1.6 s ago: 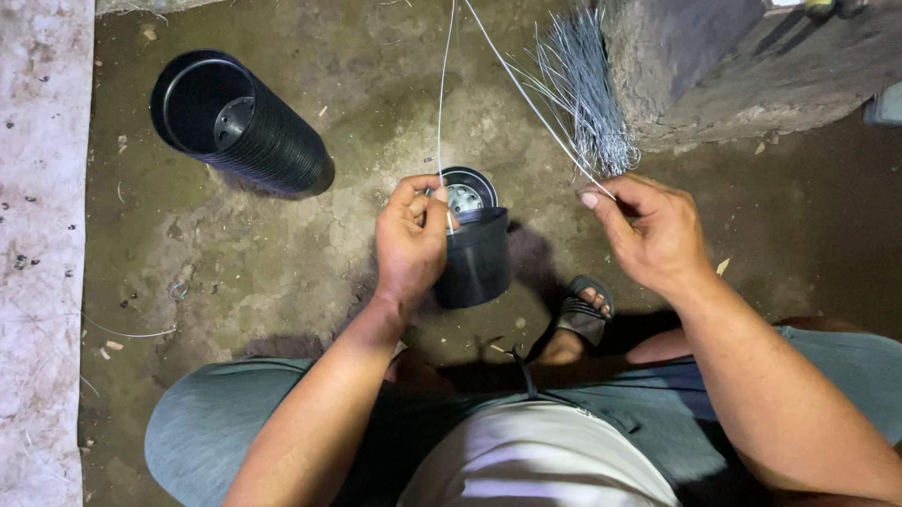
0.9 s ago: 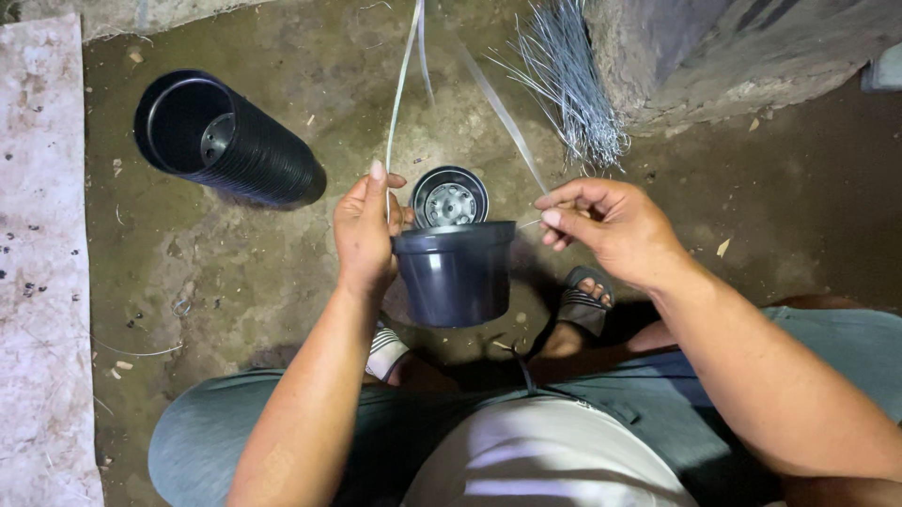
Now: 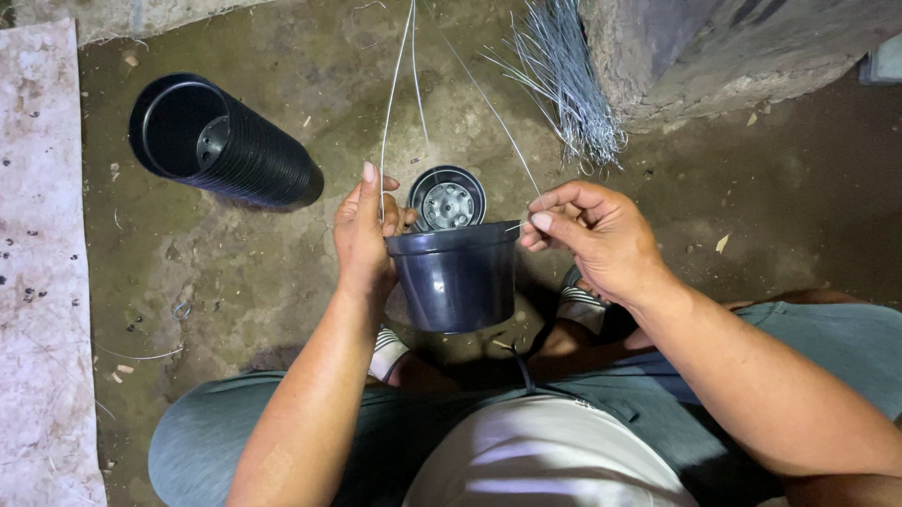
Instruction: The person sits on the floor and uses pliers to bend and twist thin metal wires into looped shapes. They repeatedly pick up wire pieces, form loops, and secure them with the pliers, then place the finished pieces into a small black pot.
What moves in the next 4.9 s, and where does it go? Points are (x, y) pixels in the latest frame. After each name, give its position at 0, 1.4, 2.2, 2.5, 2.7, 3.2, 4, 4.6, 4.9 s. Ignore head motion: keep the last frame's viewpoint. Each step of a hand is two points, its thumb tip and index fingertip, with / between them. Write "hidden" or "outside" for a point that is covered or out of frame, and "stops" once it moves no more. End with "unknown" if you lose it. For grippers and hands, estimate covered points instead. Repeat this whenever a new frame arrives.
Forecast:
black plastic pot: (455, 277) (461, 268) (459, 282) (477, 224) (490, 186) (491, 192) (505, 244) (492, 266) (487, 274)
thin wire pot hanger: (488, 107) (482, 99) (463, 101) (479, 102) (492, 141) (501, 177) (438, 119) (428, 118) (433, 128)
left hand: (363, 170)/(393, 189) (371, 173)/(394, 191) (375, 174)/(397, 198) (390, 176)/(391, 168) (489, 243)/(489, 226) (508, 256)/(505, 247) (511, 252)/(506, 232) (506, 241)/(511, 242) (497, 238)/(495, 242)
right hand: (544, 216)/(536, 209) (540, 204)/(534, 196) (527, 252)/(517, 240) (520, 255)/(526, 239) (516, 246)/(526, 228) (519, 252)/(527, 239) (525, 251)/(520, 235) (515, 254)/(517, 248) (516, 274)/(514, 265)

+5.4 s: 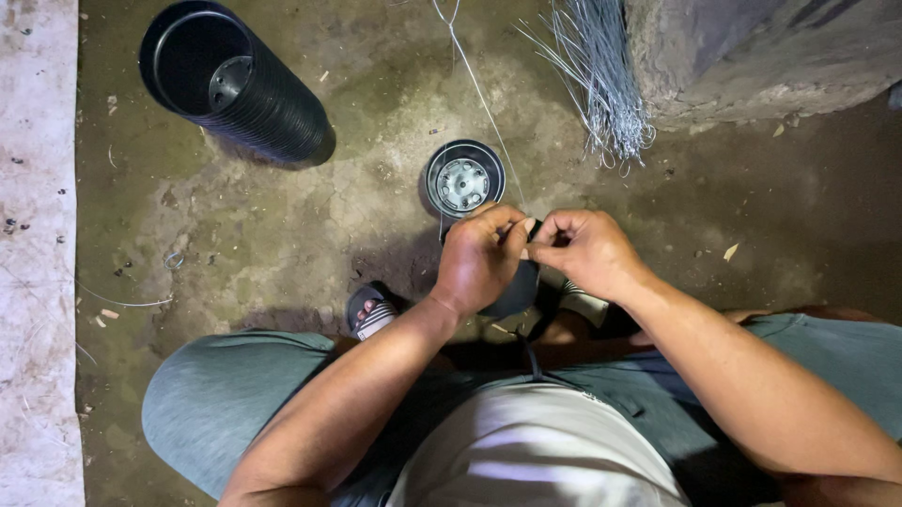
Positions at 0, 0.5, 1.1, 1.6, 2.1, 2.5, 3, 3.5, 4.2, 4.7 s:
black plastic pot: (500, 268) (516, 281) (530, 275) (528, 264) (543, 251) (543, 189) (535, 189) (532, 193) (401, 192) (390, 216)
thin wire pot hanger: (482, 101) (502, 110) (483, 104) (469, 84) (478, 71) (414, 125) (428, 143) (421, 163) (417, 145) (410, 161)
left hand: (528, 226)/(525, 222) (539, 234)/(539, 233) (528, 218)/(525, 216) (525, 212)/(523, 212) (524, 210)/(518, 205) (445, 161)/(383, 123) (383, 128)/(366, 112) (382, 141)/(373, 112) (423, 137)/(425, 101) (412, 160)/(413, 116)
right hand: (532, 252)/(540, 252) (524, 250)/(530, 245) (534, 269)/(527, 246) (529, 258)/(528, 254) (530, 258)/(532, 254) (513, 252)/(523, 243) (515, 251)/(521, 243) (520, 254)/(523, 247) (509, 271)/(503, 234) (514, 262)/(497, 248)

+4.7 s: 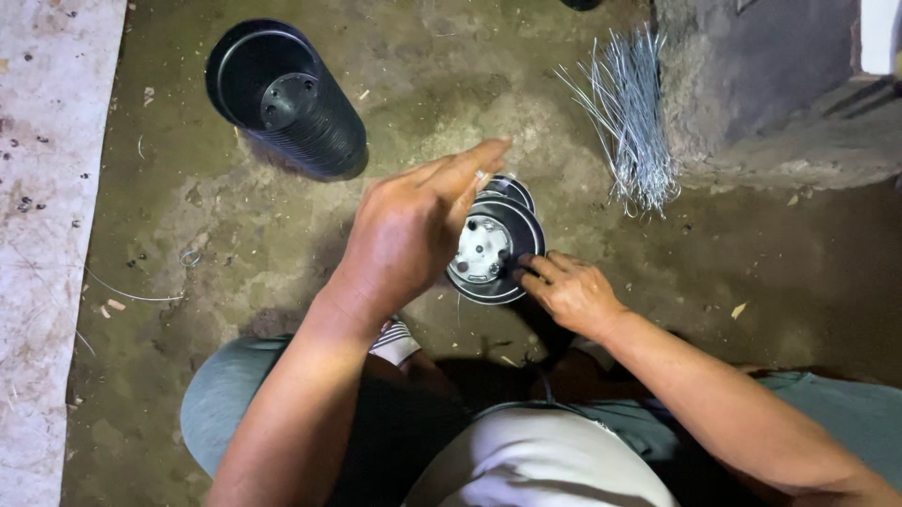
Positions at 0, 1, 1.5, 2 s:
black plastic pot: (492, 251) (513, 73) (520, 64) (520, 64)
left hand: (484, 189)/(495, 149) (439, 138)/(403, 58) (456, 172)/(451, 118) (470, 198)/(477, 150)
right hand: (535, 290)/(520, 274) (523, 139)/(528, 139) (607, 177)/(609, 167) (619, 221)/(624, 215)

